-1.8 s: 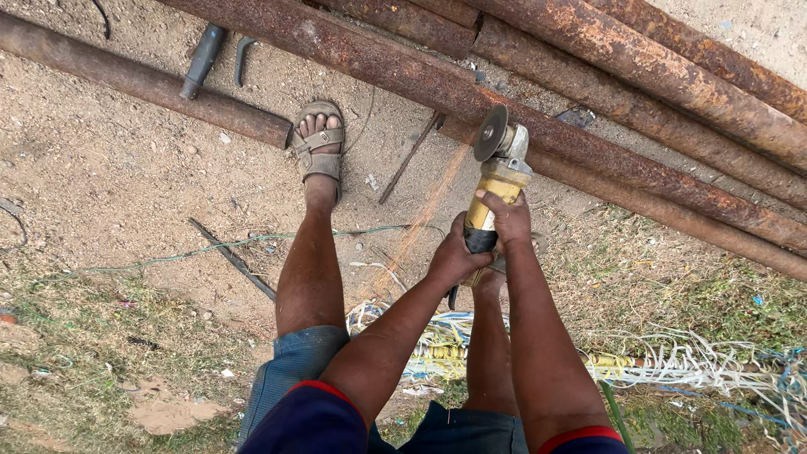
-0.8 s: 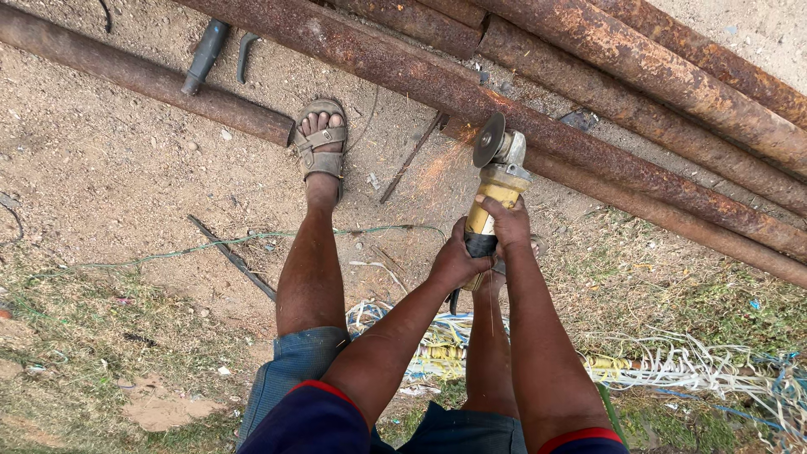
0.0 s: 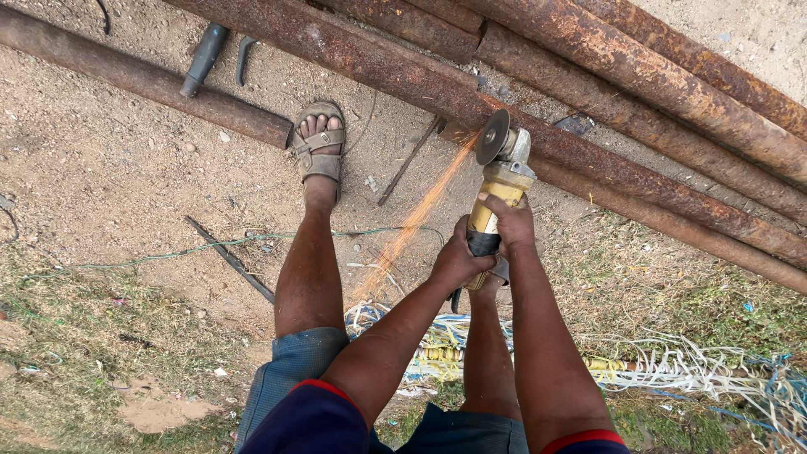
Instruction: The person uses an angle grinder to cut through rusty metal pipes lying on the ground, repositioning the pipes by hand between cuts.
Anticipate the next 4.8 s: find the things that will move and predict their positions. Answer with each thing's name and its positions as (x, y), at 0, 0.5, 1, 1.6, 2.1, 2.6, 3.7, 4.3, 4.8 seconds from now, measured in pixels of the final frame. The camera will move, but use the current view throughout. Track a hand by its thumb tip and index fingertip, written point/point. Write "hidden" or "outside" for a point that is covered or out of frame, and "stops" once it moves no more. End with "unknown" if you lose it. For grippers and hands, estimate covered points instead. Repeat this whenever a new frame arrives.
yellow angle grinder: (499, 193) (499, 193) (499, 193) (500, 191) (502, 187) (500, 186) (503, 182) (505, 179) (506, 174)
left hand: (494, 265)/(464, 215) (494, 265)/(465, 215) (496, 264)/(465, 215) (497, 263)/(467, 215) (497, 259)/(472, 211) (498, 259)/(467, 208) (500, 257)/(468, 207) (502, 252)/(476, 205) (503, 249)/(476, 202)
right hand: (483, 198)/(495, 188) (482, 198)/(496, 189) (482, 198)/(496, 189) (483, 197)/(496, 186) (485, 191)/(499, 181) (484, 191)/(498, 181) (487, 186)/(499, 178) (490, 183)/(500, 175) (492, 179)/(503, 170)

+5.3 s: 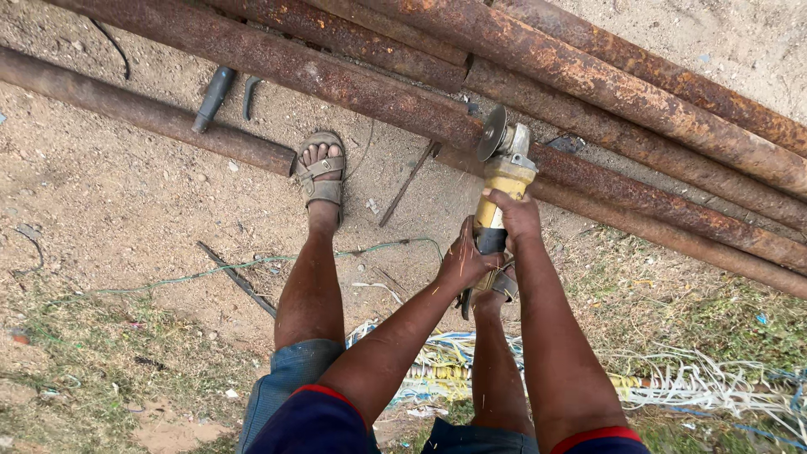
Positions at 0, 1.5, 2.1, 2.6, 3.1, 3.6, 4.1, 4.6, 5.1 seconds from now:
yellow angle grinder: (502, 189) (521, 281) (509, 272) (485, 230) (488, 221) stops
long dark rusty metal pipe: (420, 112) (425, 128) (428, 129) (420, 132) stops
left hand: (503, 263)/(469, 215) (413, 135)/(431, 112) (416, 133)/(435, 110) (455, 231)/(441, 186) (488, 286)/(465, 241) (489, 289)/(466, 246) stops
right hand: (489, 195)/(498, 187) (529, 291)/(508, 259) (510, 279)/(502, 256) (480, 227)/(487, 217) (477, 216)/(486, 209) stops

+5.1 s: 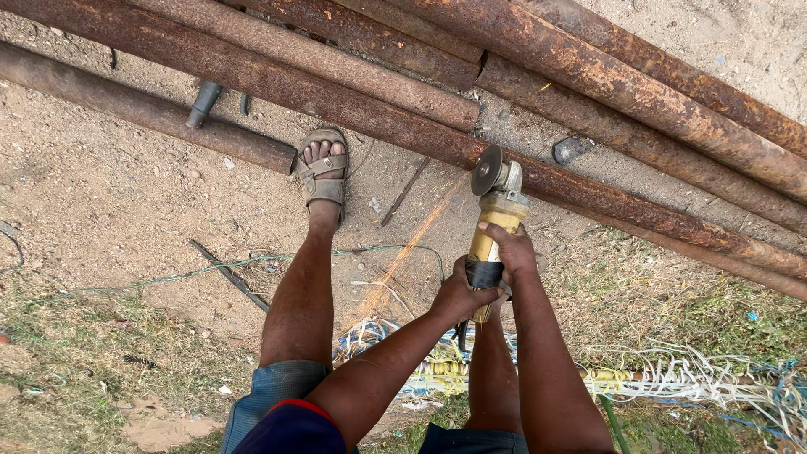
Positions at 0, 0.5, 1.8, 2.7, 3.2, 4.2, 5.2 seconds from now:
yellow angle grinder: (496, 230) (498, 227) (514, 228) (504, 275) (491, 242) (496, 232) (496, 233)
left hand: (501, 295)/(469, 259) (503, 292)/(470, 256) (504, 300)/(472, 248) (407, 142)/(422, 118) (401, 146)/(416, 122) stops
right hand: (484, 227)/(496, 219) (485, 223)/(497, 216) (505, 227)/(511, 215) (500, 272)/(506, 254) (482, 233)/(494, 225) (485, 226)/(499, 218) (486, 227)/(499, 221)

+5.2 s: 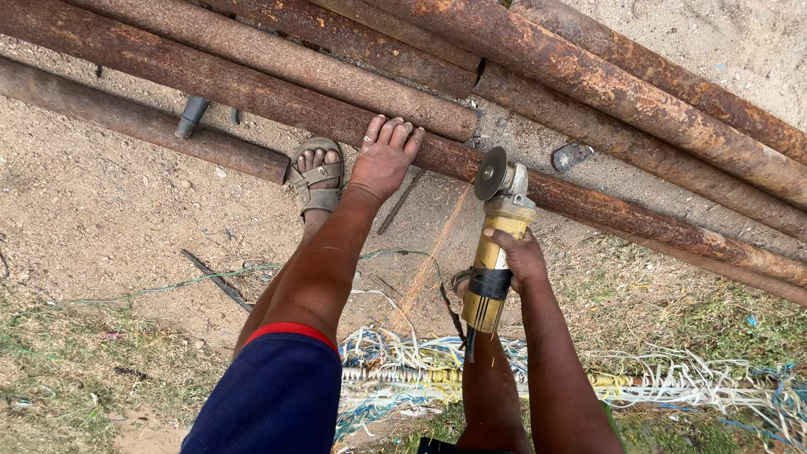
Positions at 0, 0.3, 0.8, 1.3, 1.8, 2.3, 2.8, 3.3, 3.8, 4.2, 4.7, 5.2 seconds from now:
yellow angle grinder: (499, 240) (501, 239) (511, 217) (503, 242) (503, 221) (502, 222) (515, 205) (495, 162) (499, 157) (504, 154) (488, 160) (491, 168)
long dark rusty metal pipe: (427, 151) (428, 150) (431, 148) (408, 149) stops
left hand: (402, 150)/(421, 126) (402, 150)/(421, 126) (403, 149)/(422, 124) (440, 194)/(432, 142) (518, 286)/(471, 237) (518, 286)/(497, 263) (501, 282)/(468, 210) (489, 246)/(449, 173) (487, 242)/(453, 173) (491, 240)/(461, 170) (485, 239)/(465, 176) (483, 242)/(458, 173)
right hand: (490, 234)/(502, 226) (489, 232)/(503, 222) (501, 210)/(509, 204) (496, 236)/(502, 227) (490, 217)/(497, 215) (489, 216)/(497, 213) (505, 206)/(513, 191) (480, 158)/(495, 145) (484, 153)/(500, 141) (490, 151)/(503, 141) (470, 153)/(484, 147) (471, 157)/(481, 152)

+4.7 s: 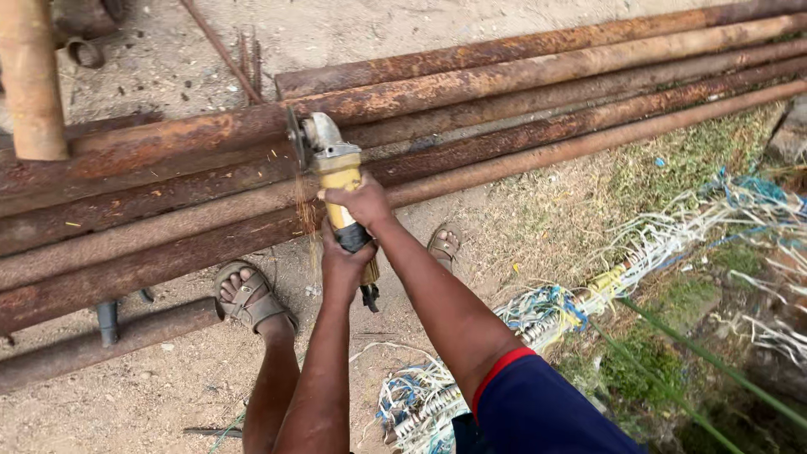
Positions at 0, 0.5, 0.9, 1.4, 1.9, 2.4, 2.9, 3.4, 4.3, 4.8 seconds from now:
yellow angle grinder: (339, 192) (343, 196) (348, 182) (341, 178) stops
right hand: (323, 196)/(336, 184) (321, 199)/(331, 190) (333, 187)/(345, 171) (332, 185)/(344, 167) stops

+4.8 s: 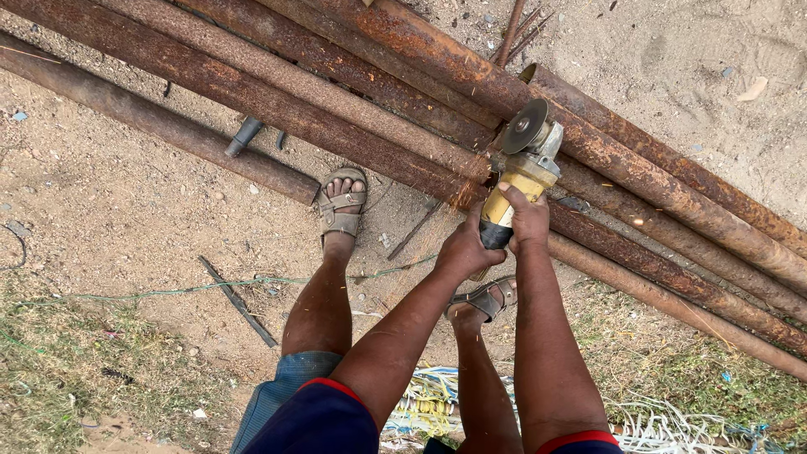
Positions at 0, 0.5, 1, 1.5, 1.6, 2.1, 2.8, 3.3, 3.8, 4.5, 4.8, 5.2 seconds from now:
right hand: (504, 187)/(518, 179) (502, 190)/(516, 180) (501, 191)/(514, 183) (501, 192)/(510, 182) (500, 193)/(511, 183) (498, 192)/(507, 185) (496, 193)/(507, 185) (496, 193)/(507, 185) (495, 194)/(505, 186) (495, 193)/(505, 187) (494, 193)/(501, 188) (507, 196)/(520, 188)

